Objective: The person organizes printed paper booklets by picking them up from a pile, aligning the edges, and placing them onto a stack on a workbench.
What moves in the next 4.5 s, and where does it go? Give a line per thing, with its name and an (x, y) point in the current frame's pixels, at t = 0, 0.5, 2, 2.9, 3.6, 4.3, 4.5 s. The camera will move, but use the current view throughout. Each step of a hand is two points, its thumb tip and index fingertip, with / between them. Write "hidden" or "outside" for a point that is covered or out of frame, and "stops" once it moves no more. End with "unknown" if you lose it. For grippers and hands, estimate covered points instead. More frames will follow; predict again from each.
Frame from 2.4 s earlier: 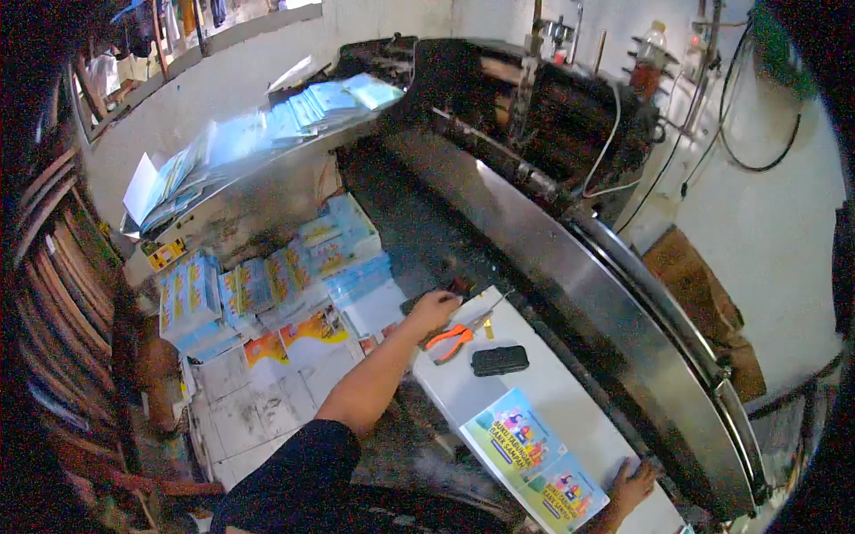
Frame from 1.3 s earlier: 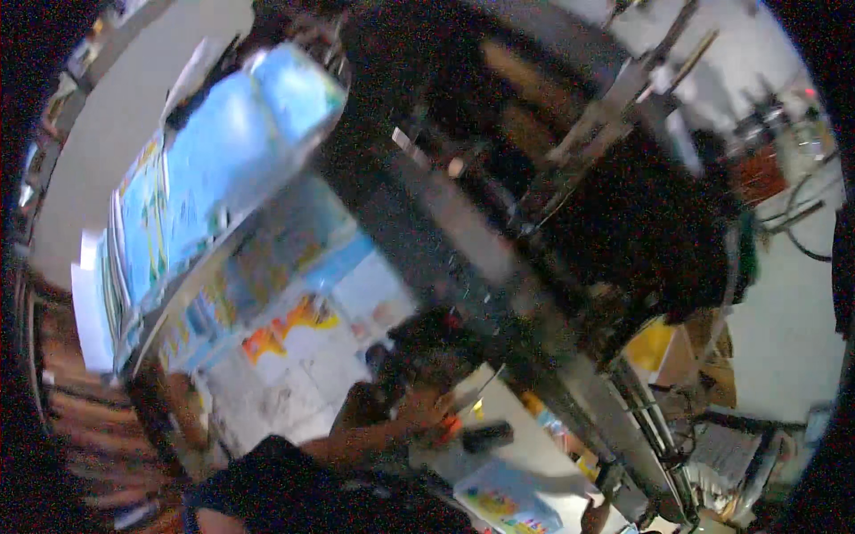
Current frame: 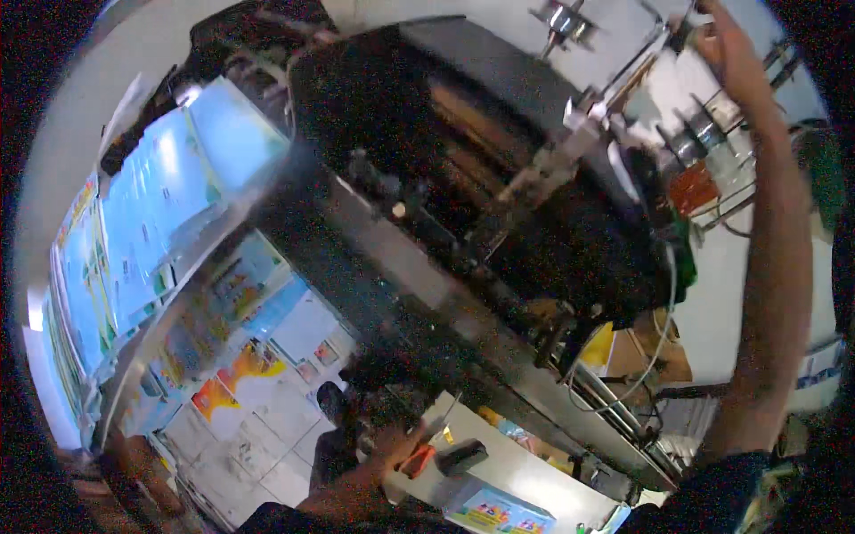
colorful printed booklet: hidden hidden (679, 401) (559, 353) stops
colorful printed booklet: (500, 511) (500, 511) (500, 511) (492, 507) (510, 516) (578, 399) (578, 399)
left hand: (421, 425)/(412, 413) (424, 422)/(409, 415) (414, 392)/(396, 378) (424, 401)/(401, 388) stops
right hand: (671, 22)/(681, 5) (721, 376)/(736, 368) (662, 450)/(674, 436) (498, 526)/(512, 506) (568, 506)/(568, 499) (516, 516)/(524, 497) (499, 527)/(512, 507)

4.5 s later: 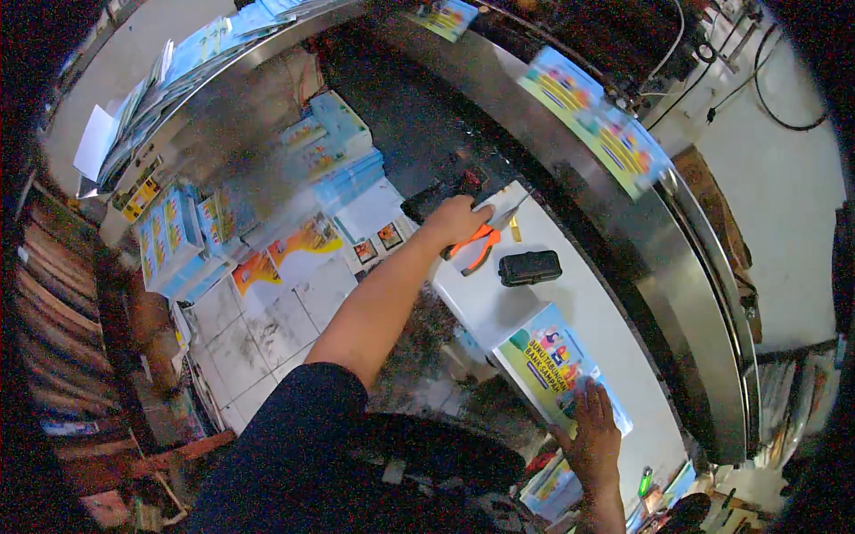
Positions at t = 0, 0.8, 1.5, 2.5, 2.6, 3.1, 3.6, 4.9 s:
colorful printed booklet: (561, 374) (699, 178) (501, 60) (501, 60) (501, 60) hidden hidden hidden
colorful printed booklet: hidden (566, 384) (553, 377) (678, 227) (539, 78) (539, 78) (539, 78) hidden
colorful printed booklet: hidden hidden hidden (566, 388) (566, 388) (556, 374) (726, 239) (516, 68)
colorful printed booklet: hidden hidden hidden hidden hidden hidden (566, 383) (737, 228)
right hand: (556, 433)/(580, 393) (724, 254)/(729, 233) (543, 434)/(573, 386) (669, 299)/(677, 276) (637, 342)/(646, 313) (552, 433)/(575, 386) (766, 300)/(775, 275) (768, 294)/(775, 268)

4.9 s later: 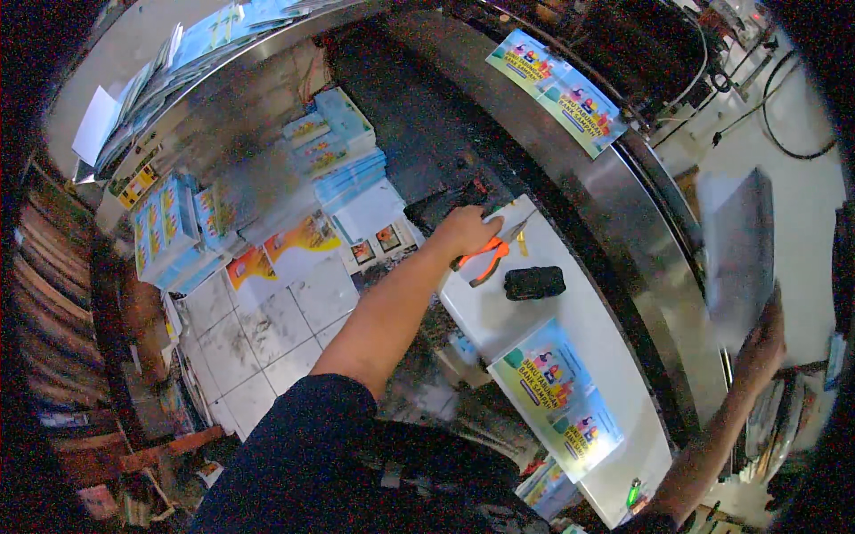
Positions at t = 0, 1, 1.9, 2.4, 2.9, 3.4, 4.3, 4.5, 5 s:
colorful printed booklet: (737, 254) (558, 92) (558, 92) (558, 92) (558, 92) hidden hidden hidden hidden
colorful printed booklet: (558, 400) (538, 400) (714, 204) (566, 112) stops
left hand: (504, 220)/(479, 219) (456, 245)/(444, 225) (487, 224)/(477, 226) (494, 228)/(479, 227) (497, 228)/(479, 224) (498, 231)/(479, 224) (488, 224)/(473, 212) (489, 229)/(472, 215) (487, 236)/(468, 221)
right hand: (762, 317)/(770, 292) (521, 446)/(550, 401) (729, 272)/(735, 242) (569, 421)/(592, 383) (537, 444)/(568, 399) (561, 449)/(576, 406) outside (540, 439)/(568, 404) (537, 442)/(558, 412)

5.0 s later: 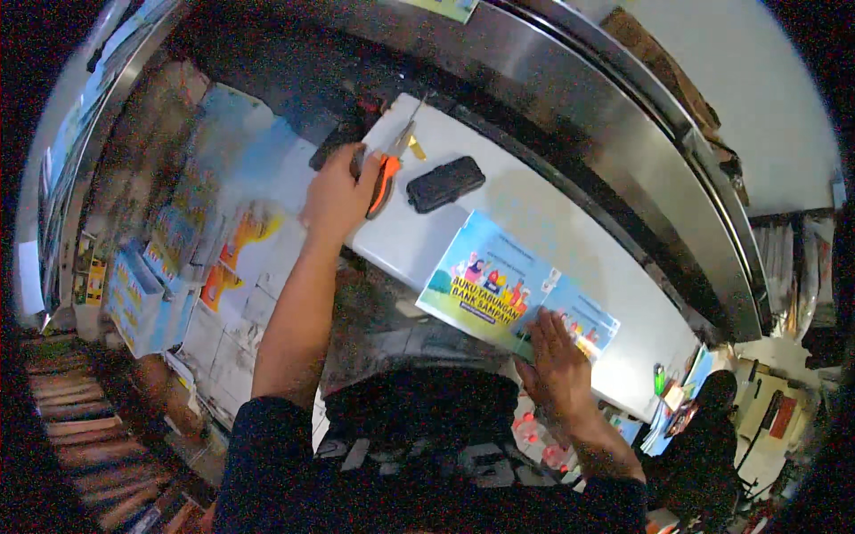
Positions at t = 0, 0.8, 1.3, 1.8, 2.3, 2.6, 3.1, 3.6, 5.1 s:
colorful printed booklet: (516, 296) (618, 78) outside outside outside outside outside hidden hidden
colorful printed booklet: hidden (522, 301) (515, 312) (511, 306) (695, 19) (623, 91) (623, 91) (623, 91) hidden
colorful printed booklet: hidden hidden hidden hidden (520, 319) (520, 319) (509, 315) (498, 313) outside
right hand: (523, 360)/(534, 321) (646, 125)/(643, 101) (520, 372)/(544, 319) (543, 374)/(545, 320) (741, 121)/(744, 88) (635, 175)/(637, 151) (518, 361)/(539, 306) (539, 355)/(542, 312) (563, 340)/(570, 319)

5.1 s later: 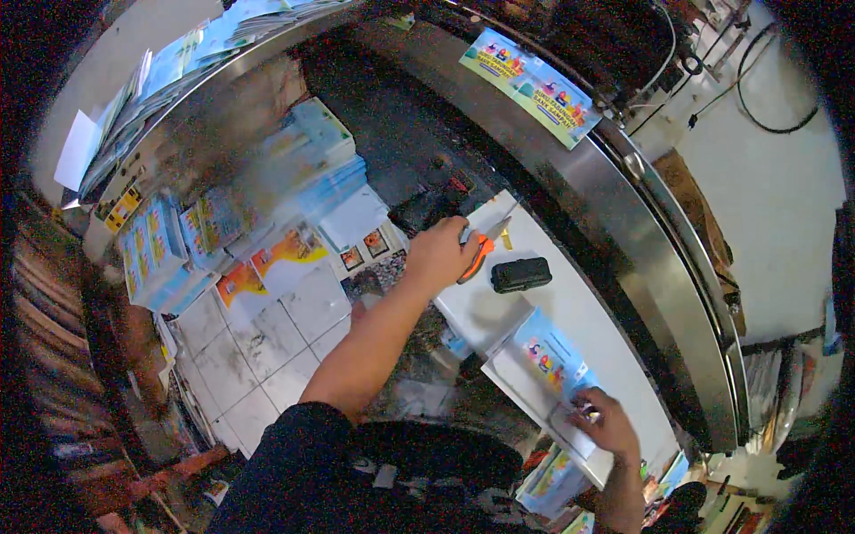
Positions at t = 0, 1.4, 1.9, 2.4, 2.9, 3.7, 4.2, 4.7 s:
colorful printed booklet: (548, 383) (531, 85) (531, 85) (531, 85) (531, 85) hidden hidden hidden
colorful printed booklet: hidden (551, 386) (714, 202) (521, 82) stops
colorful printed booklet: hidden hidden (558, 385) (554, 378) (552, 397) (553, 365) (701, 181) (508, 75)
right hand: (573, 422)/(583, 406) (553, 431)/(563, 395) (715, 243)/(716, 206) (546, 420)/(565, 381) (585, 416)/(582, 397) (629, 385)/(629, 368) (710, 253)/(711, 225) (544, 426)/(563, 389)

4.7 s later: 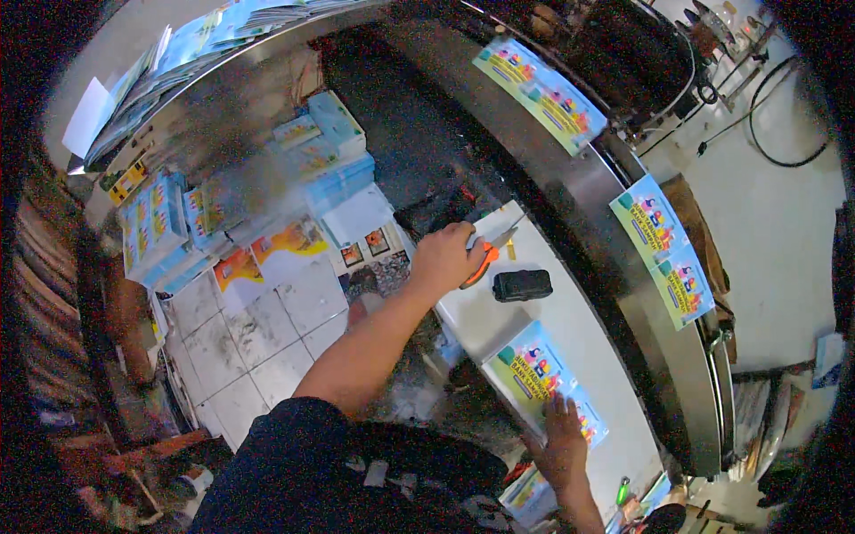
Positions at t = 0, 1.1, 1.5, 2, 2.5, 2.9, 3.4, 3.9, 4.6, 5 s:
colorful printed booklet: (544, 387) (701, 239) (544, 96) (544, 96) (544, 96) (544, 96) hidden hidden hidden hidden
colorful printed booklet: hidden (544, 391) (544, 391) (537, 388) (699, 222) (549, 102) (549, 102) (549, 102) (549, 102) hidden
colorful printed booklet: hidden hidden hidden hidden (543, 388) (543, 388) (541, 403) (671, 231) (548, 100) (548, 100)
colorful printed booklet: hidden hidden hidden hidden hidden hidden hidden (547, 393) (535, 392) (598, 370)
right hand: (532, 437)/(554, 402) (709, 281)/(714, 260) (533, 430)/(557, 388) (563, 425)/(568, 400) (707, 279)/(712, 256) (543, 422)/(562, 385) (580, 427)/(583, 408) (686, 272)/(690, 248) (525, 443)/(546, 406) (663, 382)/(664, 368)

